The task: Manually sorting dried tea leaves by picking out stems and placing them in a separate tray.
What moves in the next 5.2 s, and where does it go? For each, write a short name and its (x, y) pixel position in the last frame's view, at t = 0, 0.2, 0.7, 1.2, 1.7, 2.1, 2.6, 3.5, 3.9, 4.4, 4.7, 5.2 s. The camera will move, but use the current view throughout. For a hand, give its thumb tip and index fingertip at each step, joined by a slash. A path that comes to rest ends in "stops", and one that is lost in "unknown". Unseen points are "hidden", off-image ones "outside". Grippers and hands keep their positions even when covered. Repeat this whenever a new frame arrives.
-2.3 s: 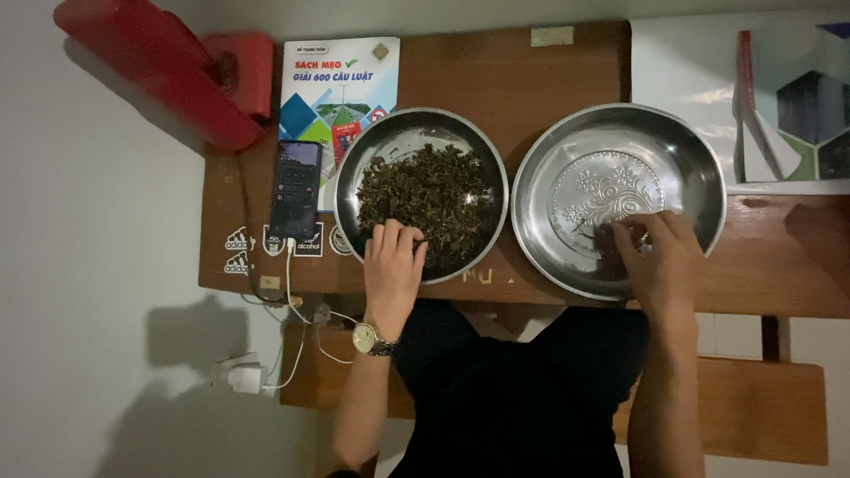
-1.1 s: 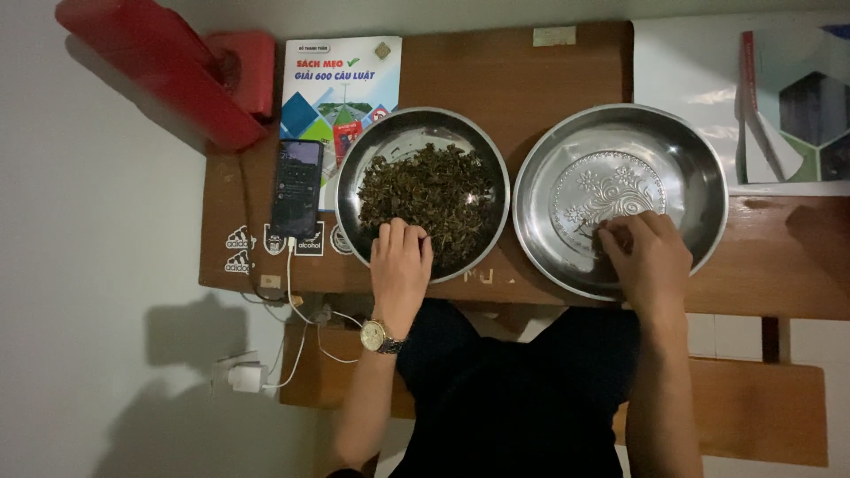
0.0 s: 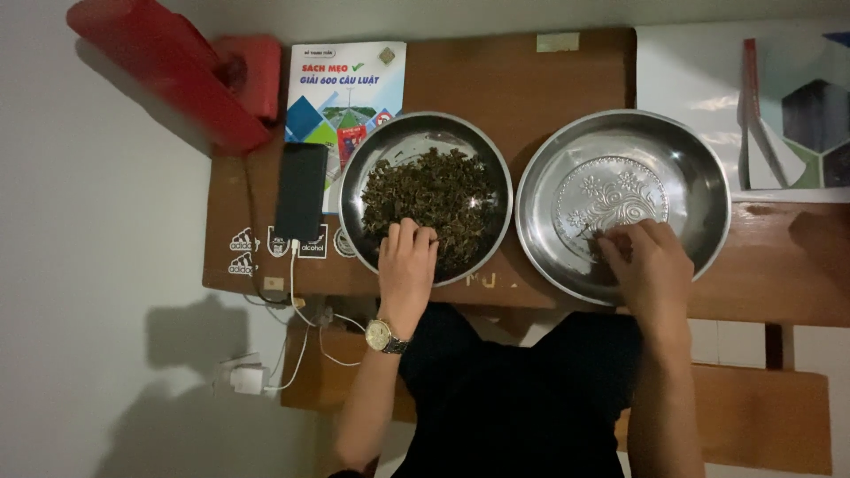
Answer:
thin dried tea stem: hidden hidden (438, 244) (496, 254) (508, 264) (589, 237) (598, 236) hidden hidden hidden hidden hidden
thin dried tea stem: hidden hidden hidden hidden hidden hidden hidden (481, 255) (473, 249) (493, 251) (533, 250) (601, 240)
left hand: (430, 229)/(429, 239) (433, 233)/(429, 244) (442, 247)/(435, 256) (489, 254)/(486, 269) (501, 263)/(499, 269) (508, 267)/(508, 270) (513, 274)/(510, 272) (474, 252)/(471, 243) (460, 249)/(462, 242) (443, 244)/(444, 238) (439, 243)/(435, 238) (463, 251)/(463, 253)
right hand: (603, 243)/(615, 237) (603, 245)/(613, 240) (552, 260)/(557, 252) (501, 254)/(506, 252) (514, 260)/(517, 259) (591, 244)/(594, 243) (604, 239)/(605, 239) (488, 261)/(491, 255) (482, 256)/(484, 252) (497, 256)/(494, 248) (541, 250)/(543, 245) (606, 247)/(613, 243)

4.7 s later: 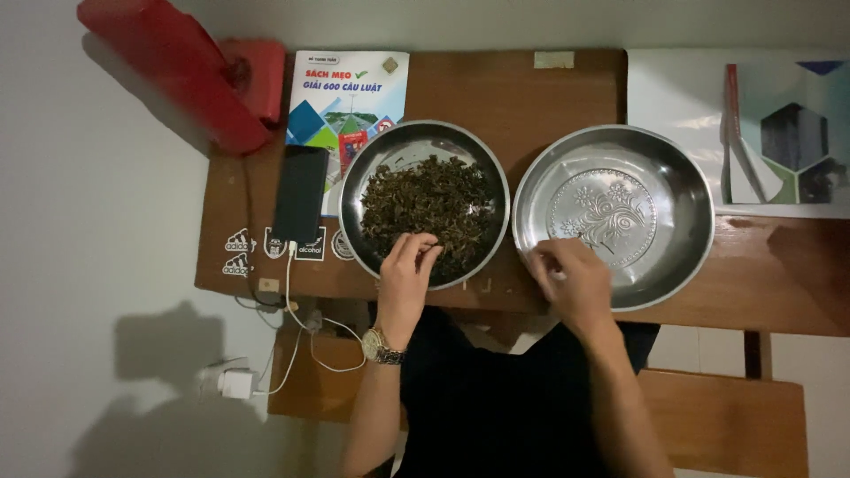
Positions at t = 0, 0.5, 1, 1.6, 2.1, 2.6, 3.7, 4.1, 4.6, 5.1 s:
thin dried tea stem: (527, 255) (591, 247) (591, 248) hidden hidden hidden hidden hidden hidden hidden
thin dried tea stem: hidden (466, 260) (484, 270) (512, 292) (549, 272) (587, 248) hidden hidden hidden hidden
thin dried tea stem: hidden hidden hidden hidden hidden hidden (439, 255) (470, 270) (581, 248) hidden
left hand: (437, 246)/(433, 241) (461, 254)/(461, 256) (478, 267)/(478, 269) (505, 288)/(506, 290) (494, 287)/(491, 279) (424, 245)/(411, 243) (427, 256)/(426, 266) (449, 267)/(446, 268) (419, 242)/(412, 239) (416, 219)/(410, 225)
right hand: (535, 255)/(537, 251) (596, 253)/(602, 250) (597, 253)/(604, 252) (514, 295)/(514, 290) (549, 277)/(550, 273) (594, 256)/(605, 251) (453, 256)/(452, 246) (478, 272)/(478, 267) (589, 256)/(593, 249) (584, 256)/(592, 250)

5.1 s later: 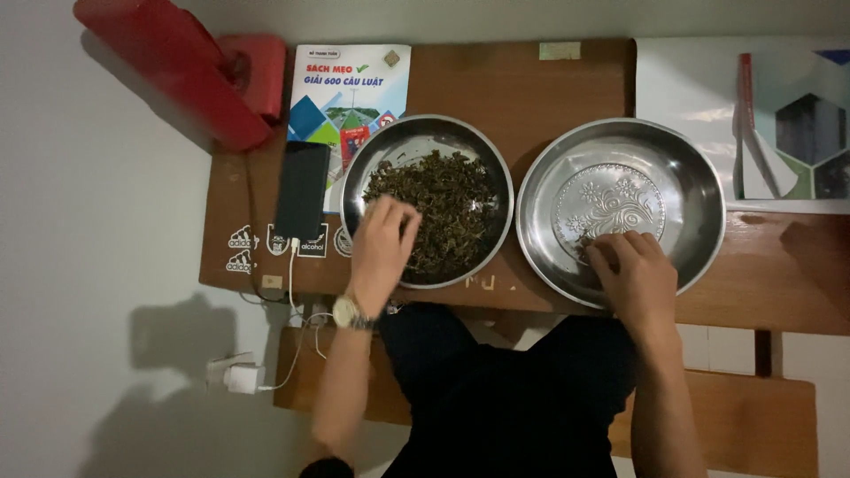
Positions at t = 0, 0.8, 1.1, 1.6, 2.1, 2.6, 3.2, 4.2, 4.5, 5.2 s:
thin dried tea stem: hidden (410, 174) (438, 227) (435, 248) (432, 269) (412, 267) (444, 275) (580, 242) hidden hidden
left hand: (419, 215)/(414, 221) (406, 174)/(404, 184) (433, 219)/(435, 230) (421, 238)/(426, 251) (415, 260)/(421, 272) (395, 251)/(405, 267) (427, 268)/(435, 280) (418, 239)/(413, 242) (419, 241)/(411, 249) (467, 269)/(466, 278)
right hand: (591, 252)/(599, 246) (553, 248)/(561, 243) (500, 254)/(500, 240) (446, 252)/(448, 247) (443, 271)/(450, 272) (461, 245)/(464, 242) (450, 273)/(453, 269) (584, 246)/(592, 241) (594, 246)/(599, 241) (501, 269)/(508, 265)

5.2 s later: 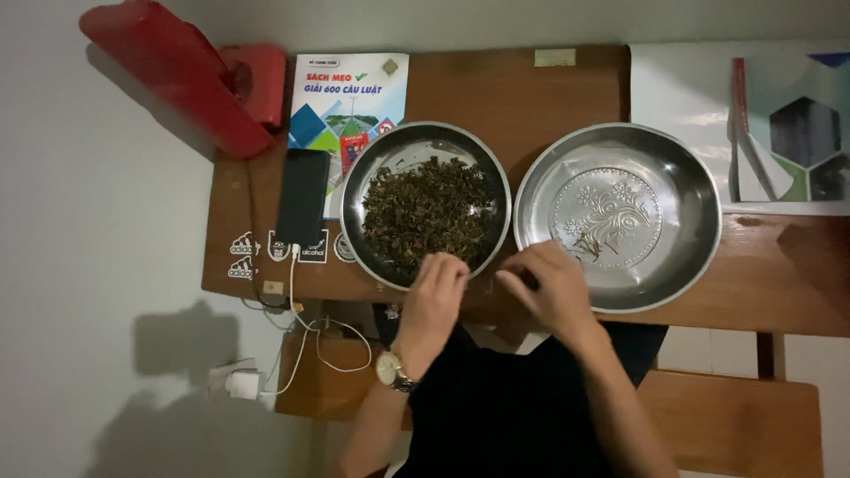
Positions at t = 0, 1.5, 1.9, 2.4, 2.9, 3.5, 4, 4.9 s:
thin dried tea stem: hidden hidden hidden hidden hidden hidden (453, 168) (520, 249)
left hand: (464, 273)/(463, 282) (453, 207)/(452, 205) (448, 209)/(447, 201) (447, 204)/(447, 194) (451, 202)/(451, 195) (456, 201)/(451, 201) (456, 197)/(451, 194) (515, 242)/(511, 240)
right hand: (498, 272)/(504, 269) (587, 253)/(590, 246) (582, 254)/(586, 246) (579, 256)/(579, 247) (573, 259)/(576, 251) (571, 260)/(573, 251) (569, 261)/(570, 253) (528, 257)/(530, 247)

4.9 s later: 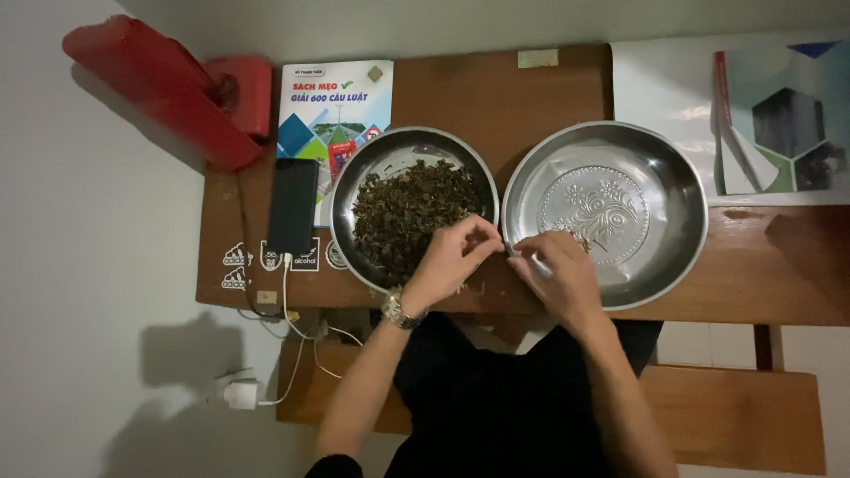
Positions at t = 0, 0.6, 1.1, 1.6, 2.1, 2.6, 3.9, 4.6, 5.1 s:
thin dried tea stem: (507, 250) (537, 249) (560, 245) hidden hidden hidden hidden hidden hidden
thin dried tea stem: hidden hidden hidden hidden (463, 209) (481, 237) (555, 248) hidden hidden
left hand: (501, 243)/(498, 242) (470, 212)/(464, 212) (464, 205)/(456, 203) (461, 201)/(457, 205) (457, 198)/(458, 207) (473, 228)/(475, 231) (454, 220)/(452, 217) (430, 211)/(420, 208) (425, 211)/(422, 211)
right hand: (516, 257)/(517, 248) (545, 251)/(547, 244) (567, 254)/(574, 244) (567, 253)/(573, 246) (573, 253)/(580, 246) (572, 246)/(579, 241) (561, 255)/(571, 246) (572, 258)/(582, 250) (567, 260)/(577, 251)

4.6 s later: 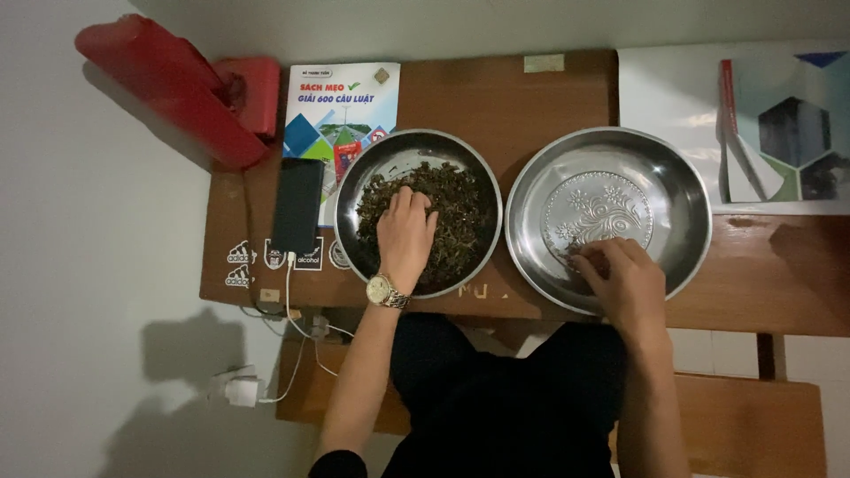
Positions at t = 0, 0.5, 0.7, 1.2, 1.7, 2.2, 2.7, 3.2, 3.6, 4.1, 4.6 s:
thin dried tea stem: hidden hidden (422, 191) (453, 218) (461, 243) (447, 243) (449, 247) (456, 246) (481, 242) (567, 250) (582, 248)
left hand: (435, 212)/(425, 209) (430, 212)/(427, 212) (431, 212)/(427, 213) (451, 222)/(451, 222) (451, 243)/(453, 245) (440, 245)/(441, 242) (443, 247)/(443, 245) (446, 248)/(447, 243) (437, 245)/(437, 240) (431, 237)/(426, 234) (443, 214)/(439, 215)
right hand: (577, 262)/(587, 254) (572, 264)/(582, 255) (571, 262)/(581, 255) (534, 262)/(536, 259) (465, 247)/(465, 238) (451, 247)/(450, 241) (455, 248)/(455, 244) (462, 244)/(462, 243) (483, 243)/(485, 241) (566, 254)/(572, 252) (586, 256)/(593, 253)

